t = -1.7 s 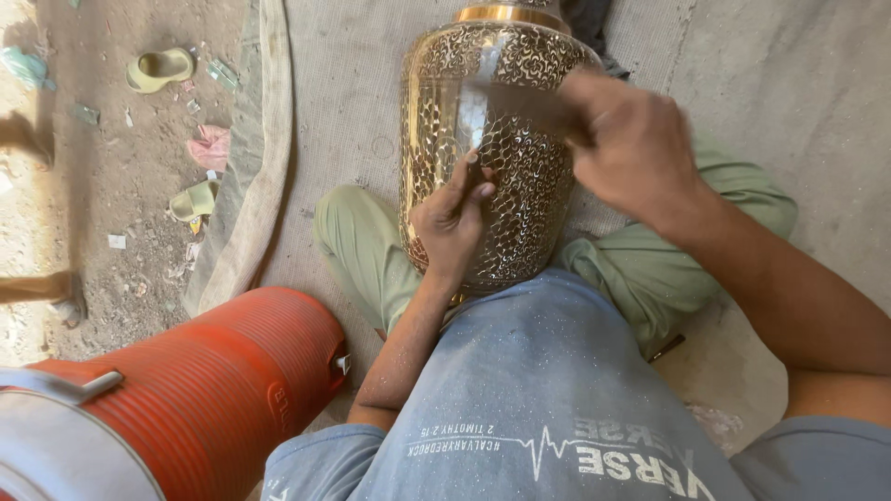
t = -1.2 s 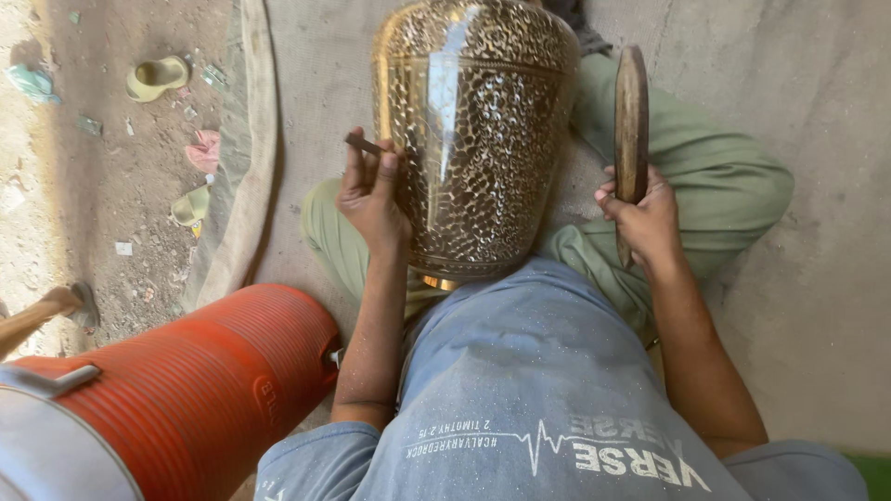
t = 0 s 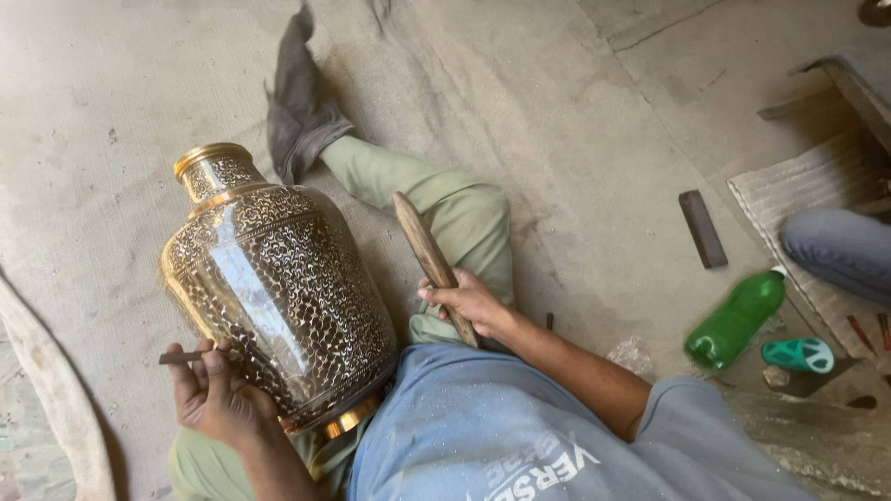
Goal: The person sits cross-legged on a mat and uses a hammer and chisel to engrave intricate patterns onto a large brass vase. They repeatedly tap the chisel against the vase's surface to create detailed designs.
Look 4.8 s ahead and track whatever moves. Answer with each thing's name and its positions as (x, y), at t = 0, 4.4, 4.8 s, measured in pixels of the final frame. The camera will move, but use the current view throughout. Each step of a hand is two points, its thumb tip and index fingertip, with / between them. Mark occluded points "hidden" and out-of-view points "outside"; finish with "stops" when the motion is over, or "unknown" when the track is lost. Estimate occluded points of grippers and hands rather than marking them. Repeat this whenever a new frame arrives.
wooden mallet stick: (433, 264) (429, 193) (425, 185)
right hand: (419, 292)/(420, 282) (418, 214)/(429, 212) (415, 205)/(429, 203)

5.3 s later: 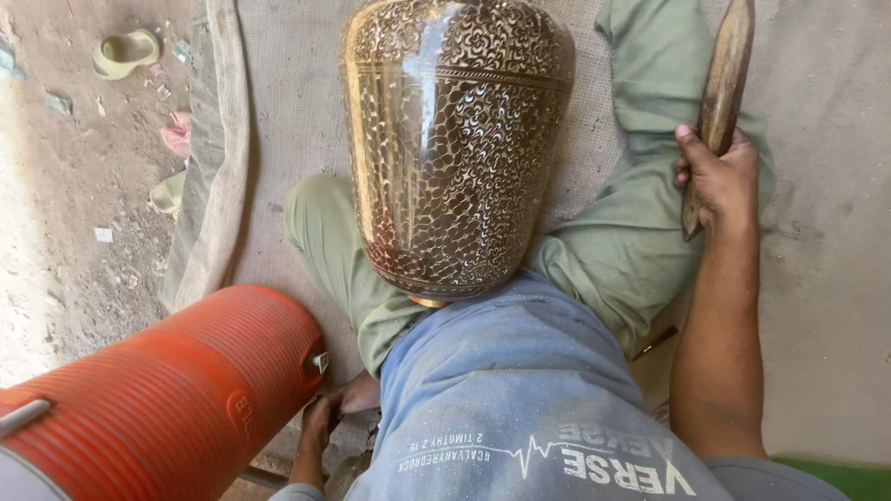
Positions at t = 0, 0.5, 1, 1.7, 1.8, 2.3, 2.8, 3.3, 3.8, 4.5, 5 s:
wooden mallet stick: (721, 109) (718, 104) (721, 105) (719, 106) (722, 108) (721, 108) (720, 110) (718, 108) (717, 112) (716, 109) (663, 155)
left hand: (348, 377)/(348, 378) (345, 383)/(342, 383) (344, 388)/(343, 386) (345, 385)/(341, 385) (343, 381)/(341, 383) (346, 382)/(344, 383) (341, 381)/(341, 383) (341, 382)/(340, 386) (343, 378)/(345, 381) (375, 385)/(364, 383) (404, 223)/(400, 192)
right hand: (674, 115)/(685, 118) (673, 115)/(690, 115) (673, 115)/(696, 116) (675, 118)/(692, 120) (676, 118)/(691, 121) (675, 120)/(689, 121) (674, 119)/(690, 121) (676, 122)/(691, 123) (672, 117)/(685, 120) (672, 115)/(690, 116) (623, 181)/(632, 165)

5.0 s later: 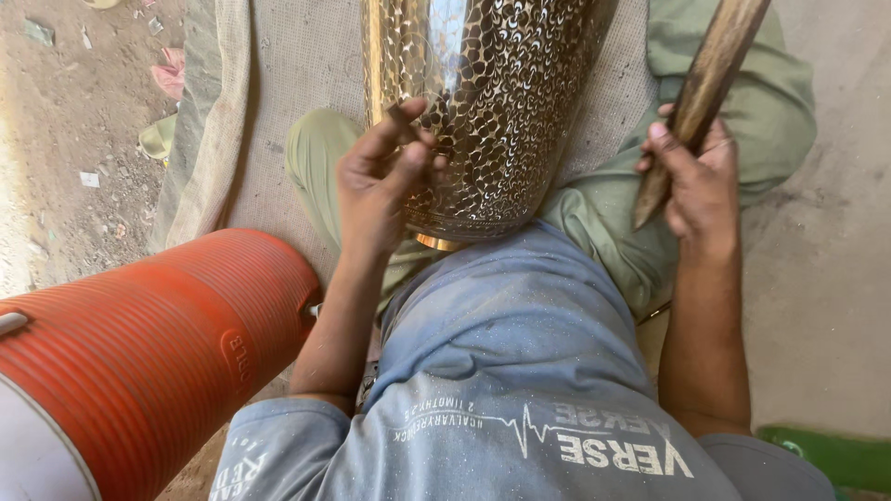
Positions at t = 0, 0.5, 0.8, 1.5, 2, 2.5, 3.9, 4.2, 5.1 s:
wooden mallet stick: (700, 95) (676, 151) (727, 150) (595, 137) (619, 120) (642, 136) (578, 159) (570, 155) (575, 141)
small metal chisel: (408, 128) (445, 143) (460, 149) (486, 179) (484, 178) (483, 182) hidden (488, 182) (481, 181)
left hand: (421, 148)/(417, 115) (467, 170)/(445, 123) (477, 174)/(458, 128) (483, 184)/(482, 158) (479, 186)/(480, 158) (490, 188)/(477, 168) (494, 187)/(484, 163) (491, 190)/(486, 167) (485, 189)/(480, 160)
right hand: (654, 123)/(665, 108) (611, 201)/(637, 166) (621, 178)/(683, 142) (660, 136)/(643, 116) (662, 138)/(643, 122) (656, 157)/(621, 135) (679, 183)/(628, 141) (697, 186)/(635, 140) (677, 153)/(639, 120)

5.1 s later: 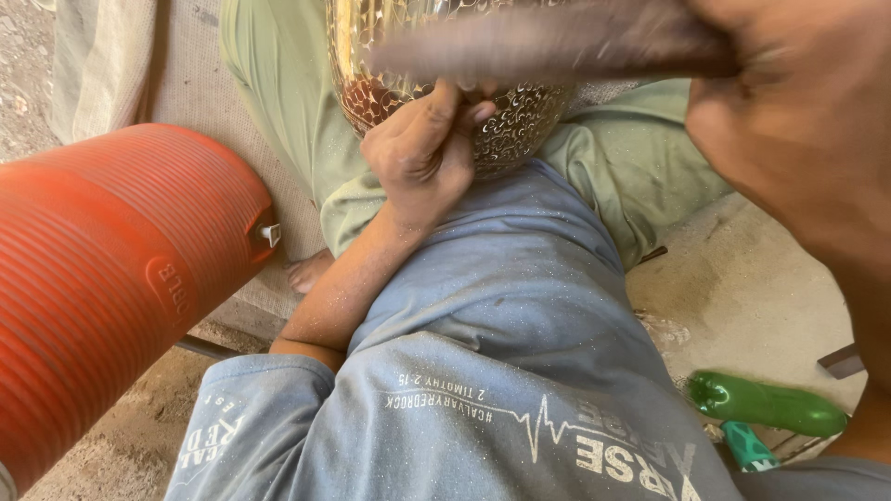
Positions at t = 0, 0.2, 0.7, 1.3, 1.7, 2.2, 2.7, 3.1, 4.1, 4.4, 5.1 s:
wooden mallet stick: (599, 39) (606, 31) (606, 39) (594, 36) (581, 43) outside (559, 57) (633, 7) outside outside (658, 45)
small metal chisel: (467, 83) (465, 82) hidden hidden hidden (466, 76) (478, 61) (489, 47) (506, 48) (504, 46) (500, 58)
left hand: (471, 96)/(468, 52) (478, 93)/(462, 52) (479, 88)/(467, 46) (475, 87)/(461, 48) (472, 86)/(463, 44) (466, 90)/(463, 38) (473, 83)/(474, 36) (480, 71)/(510, 6) (480, 66)/(526, 15) (489, 64)/(522, 14) (494, 71)/(526, 13)
right hand: (728, 72)/(694, 16) (738, 88)/(704, 42) (702, 55)/(704, 41) (688, 64)/(680, 23) (696, 53)/outside (655, 48)/outside (673, 81)/(658, 19) (676, 73)/(712, 11) (720, 51)/outside (694, 53)/outside (709, 73)/(740, 11)

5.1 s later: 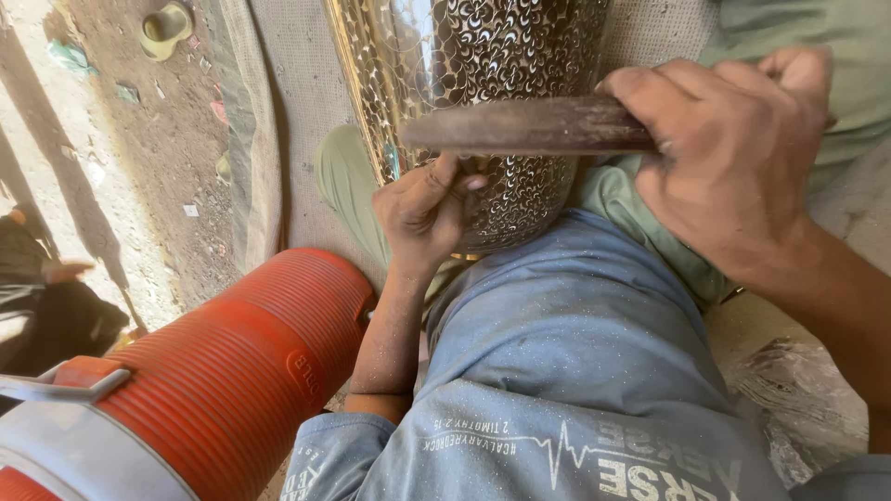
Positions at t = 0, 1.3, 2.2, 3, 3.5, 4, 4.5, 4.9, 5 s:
wooden mallet stick: (564, 127) (523, 116) (645, 129) (670, 116) (585, 128) (670, 121) (581, 140) (590, 126) (594, 108)
small metal chisel: (466, 163) (468, 162) (515, 159) (507, 145) (507, 145) (510, 144) (510, 150) (504, 158) (506, 160)
left hand: (472, 169)/(468, 134) (469, 175)/(469, 145) (473, 165)/(517, 141) (481, 156)/(515, 123) (484, 157)/(512, 120) (484, 156)/(514, 124) (472, 158)/(518, 125) (501, 179)/(506, 139) (501, 184)/(505, 145)
right hand: (620, 130)/(612, 87) (586, 152)/(567, 109) (613, 162)/(634, 142) (624, 151)/(637, 117) (618, 151)/(635, 120) (616, 160)/(631, 131) (610, 166)/(625, 133) (645, 164)/(644, 127) (646, 151)/(636, 113)

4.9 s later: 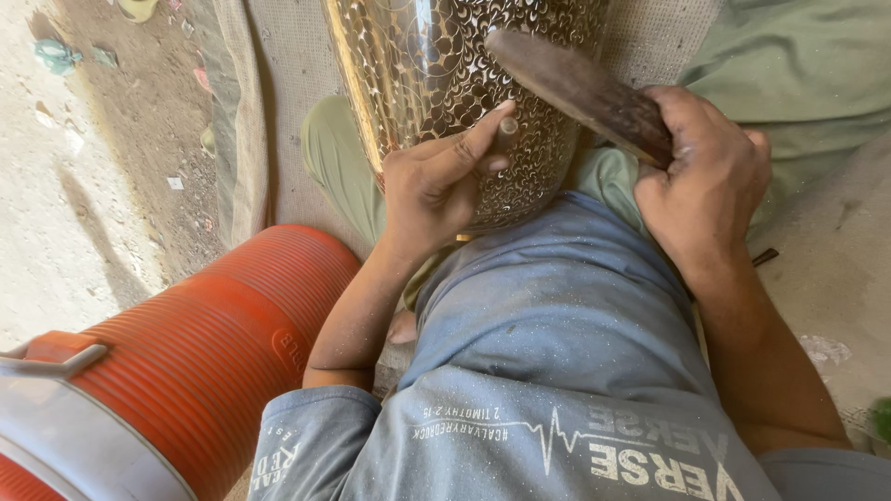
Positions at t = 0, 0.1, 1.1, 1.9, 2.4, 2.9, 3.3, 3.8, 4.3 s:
wooden mallet stick: (596, 100) (600, 80) (652, 83) (613, 108) (625, 111) (593, 113) (702, 83) (592, 98) (605, 67)
right hand: (651, 142)/(653, 102) (652, 128)/(645, 87) (622, 134)/(635, 101) (626, 141)/(639, 110) (639, 143)/(644, 124) (650, 135)/(653, 127) (630, 144)/(639, 124) (628, 119)/(653, 83) (658, 96)/(665, 58)

